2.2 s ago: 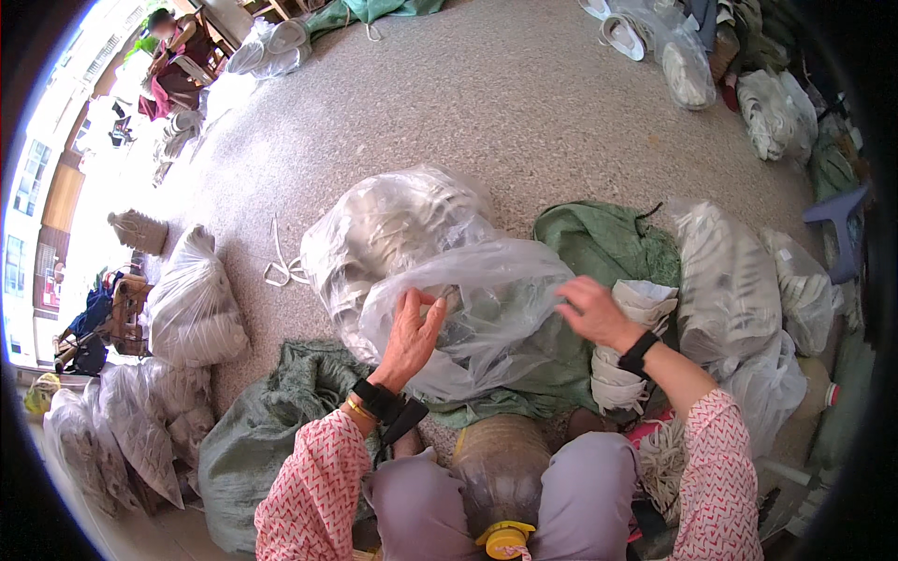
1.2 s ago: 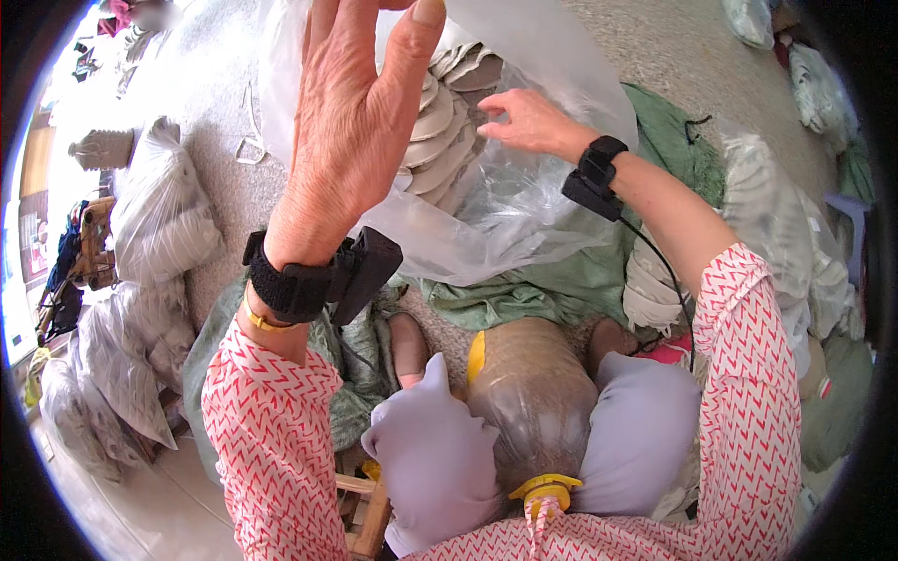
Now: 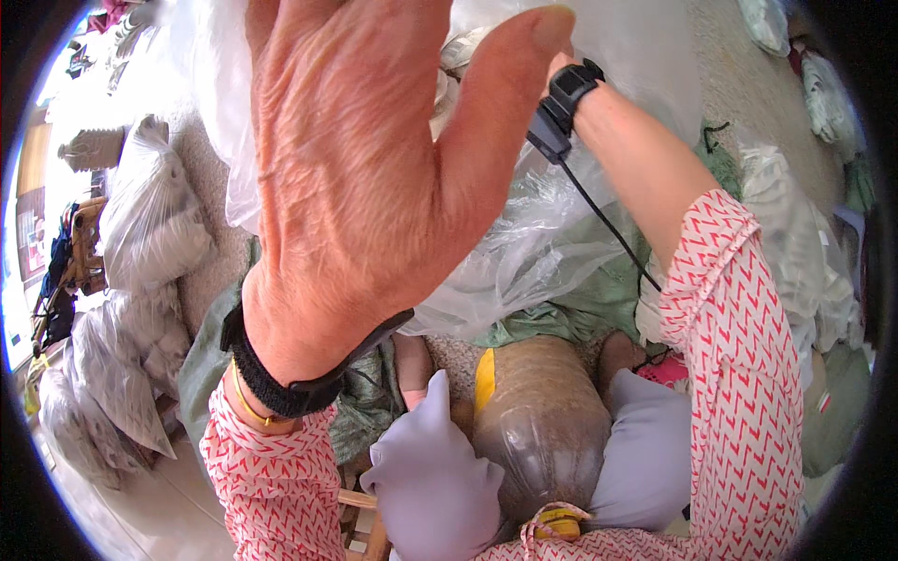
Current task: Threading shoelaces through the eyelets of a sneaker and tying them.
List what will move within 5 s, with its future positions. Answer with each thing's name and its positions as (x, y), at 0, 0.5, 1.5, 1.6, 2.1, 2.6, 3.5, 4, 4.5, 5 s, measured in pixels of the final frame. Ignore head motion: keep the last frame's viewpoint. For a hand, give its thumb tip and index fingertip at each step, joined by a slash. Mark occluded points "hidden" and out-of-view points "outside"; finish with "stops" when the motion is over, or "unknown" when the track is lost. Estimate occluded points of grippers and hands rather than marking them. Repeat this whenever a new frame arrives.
large clear plastic bag of shoe uppers: (533, 210) (529, 165) (525, 150) stops
cream sneaker uppers: hidden hidden (559, 476) (557, 479) (537, 500) (576, 461) (567, 490) (578, 491) (568, 499) (570, 499)
left hand: (575, 56)/outside (511, 131)/(484, 76) outside/(491, 496) outside/(481, 509) outside (568, 560)/(559, 545) outside/(519, 559) outside/(525, 552) (547, 557)/(528, 542) (545, 556)/(521, 535)
right hand: (491, 40)/(507, 47) (602, 80)/(593, 62) (713, 361)/(642, 339) (713, 370)/(643, 349) (628, 406)/(593, 405) (627, 401)/(626, 358) (598, 545)/(610, 538) unknown

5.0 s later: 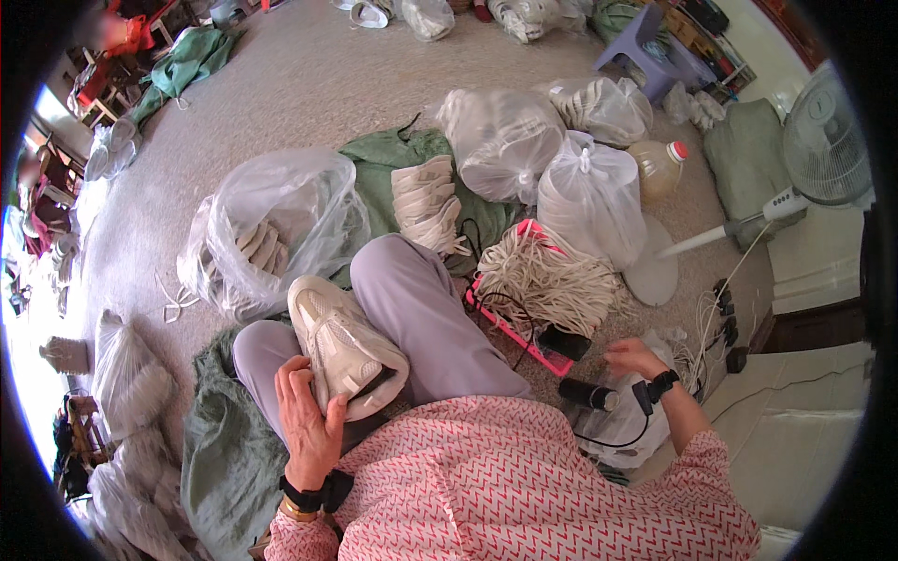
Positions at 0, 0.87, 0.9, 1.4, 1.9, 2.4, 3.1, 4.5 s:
flat cream shoelace: hidden (495, 272) (493, 268) (471, 271) (331, 329) (371, 277) (434, 281) (395, 350)
left hand: (347, 393)/(313, 376) (340, 397)/(308, 381) (339, 397)/(308, 380) (326, 390)/(300, 373) (287, 326)/(327, 336) (189, 364)/(212, 403) (254, 363)/(268, 391) (338, 379)/(316, 375)
right hand: (606, 355)/(605, 350) (492, 270)/(496, 270) (492, 266)/(495, 267) (422, 236)/(418, 244) (333, 300)/(333, 299) (551, 185)/(551, 190) (613, 178)/(615, 178) (372, 363)/(369, 355)

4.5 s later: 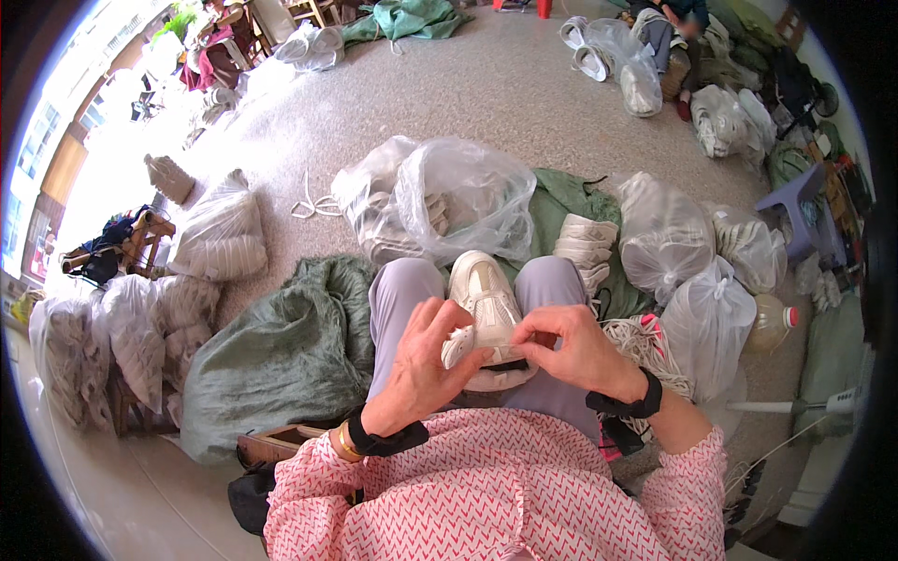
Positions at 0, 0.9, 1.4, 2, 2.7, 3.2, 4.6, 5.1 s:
flat cream shoelace: (540, 348) (573, 342) (580, 337) (534, 329) (528, 326) (508, 325) (495, 325) (494, 324)
left hand: (484, 343)/(469, 330) (465, 385)/(458, 369) (468, 391)/(458, 373) (481, 337)/(462, 333) (486, 339)/(466, 333) (485, 336)/(465, 331) (481, 330)/(474, 322) (480, 321)/(475, 318)
right hand: (516, 348)/(516, 341) (513, 385)/(514, 380) (516, 366)/(519, 365) (513, 329)/(522, 329) (519, 324)/(523, 323) (507, 325)/(514, 327) (506, 324)/(509, 320) (503, 323)/(506, 316)

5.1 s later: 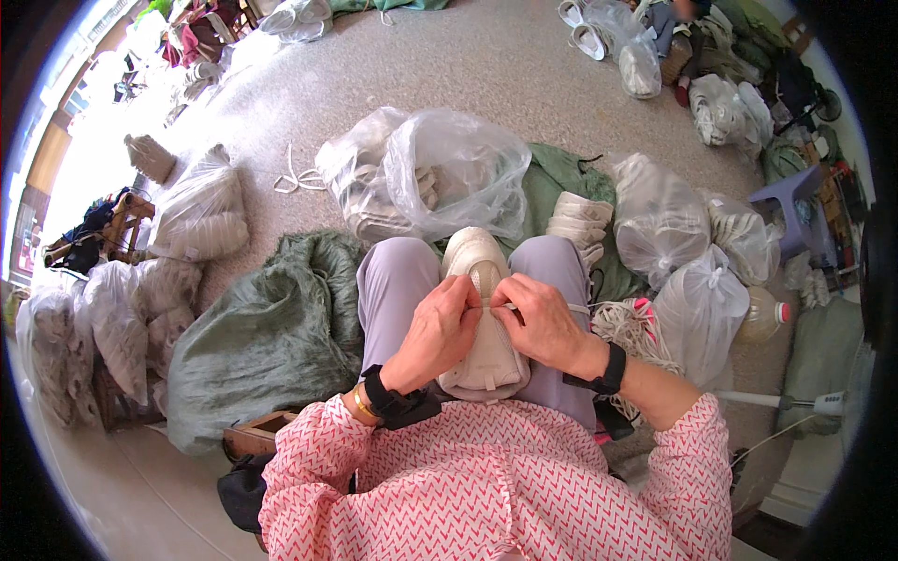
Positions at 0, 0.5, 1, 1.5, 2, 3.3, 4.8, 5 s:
flat cream shoelace: (488, 309) (467, 312) (470, 313) (473, 312) (475, 309) (474, 311) (505, 308) (468, 313)
left hand: (474, 305)/(469, 301) (370, 320)/(363, 317) (406, 334)/(403, 331) (398, 330)/(393, 327) (333, 325)/(324, 320) (72, 340)/(64, 333) (85, 307)/(84, 310) (102, 358)/(101, 360)
right hand: (498, 308)/(501, 300) (528, 318)/(521, 305) (529, 313)/(524, 305) (548, 324)/(544, 317) (617, 314)/(613, 306) (722, 311)/(716, 305) (775, 349)/(774, 344) (789, 311)/(788, 307)

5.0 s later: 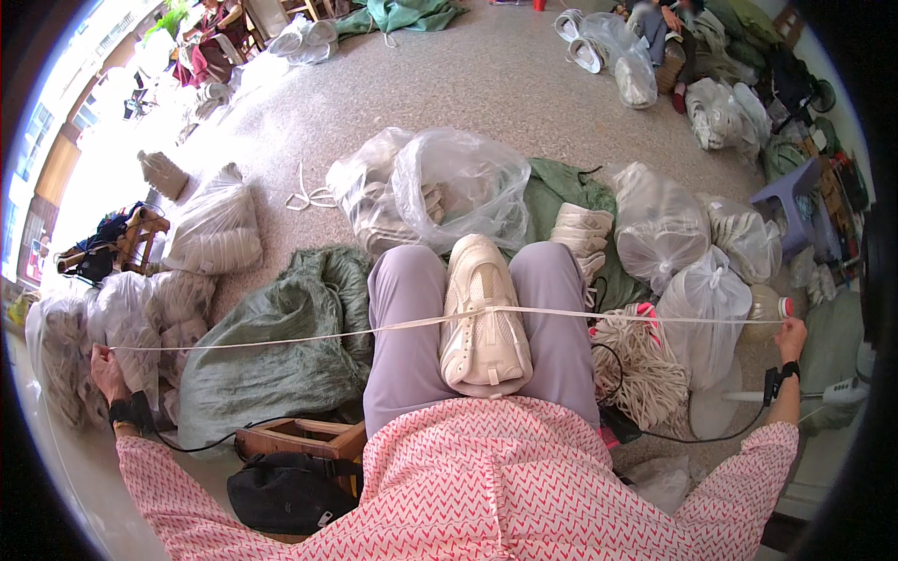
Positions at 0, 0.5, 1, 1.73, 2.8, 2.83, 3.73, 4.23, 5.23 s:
flat cream shoelace: (483, 310) (485, 310) (530, 307) (492, 308) stops
left hand: (107, 344)/(105, 347) (93, 325)/(91, 328) (72, 330)/(68, 332) (402, 405)/(393, 409) (460, 307)/(455, 306) (460, 307)/(456, 306) (471, 301)/(464, 299) stops
right hand: (786, 321)/(785, 317) (781, 352)/(780, 352) (784, 342)/(784, 346) (580, 352)/(570, 355) (526, 298)/(522, 291) (526, 298)/(521, 292) (517, 302)/(517, 299) stops

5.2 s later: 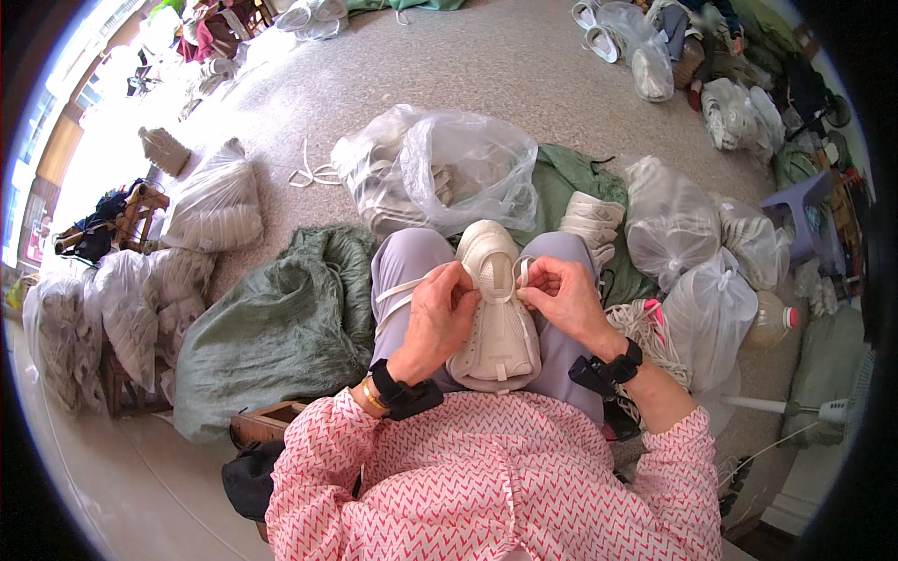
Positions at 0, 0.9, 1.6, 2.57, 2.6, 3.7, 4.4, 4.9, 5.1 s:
flat cream shoelace: (495, 300) (496, 301) (502, 297) (515, 295) (515, 295) (492, 307) stops
left hand: (474, 290)/(465, 287) (478, 300)/(472, 295) (508, 309)/(481, 278) (511, 311)/(510, 293) (510, 312)/(510, 293) (409, 366)/(405, 358) (484, 322)/(479, 286) (482, 308)/(480, 283) (480, 306)/(481, 285)
right hand: (521, 290)/(527, 287) (522, 307)/(527, 292) (532, 300)/(522, 284) (526, 304)/(523, 292) (527, 304)/(523, 293) (517, 312)/(520, 292) (502, 313)/(497, 302) (499, 309)/(500, 303) (499, 304)/(500, 299)

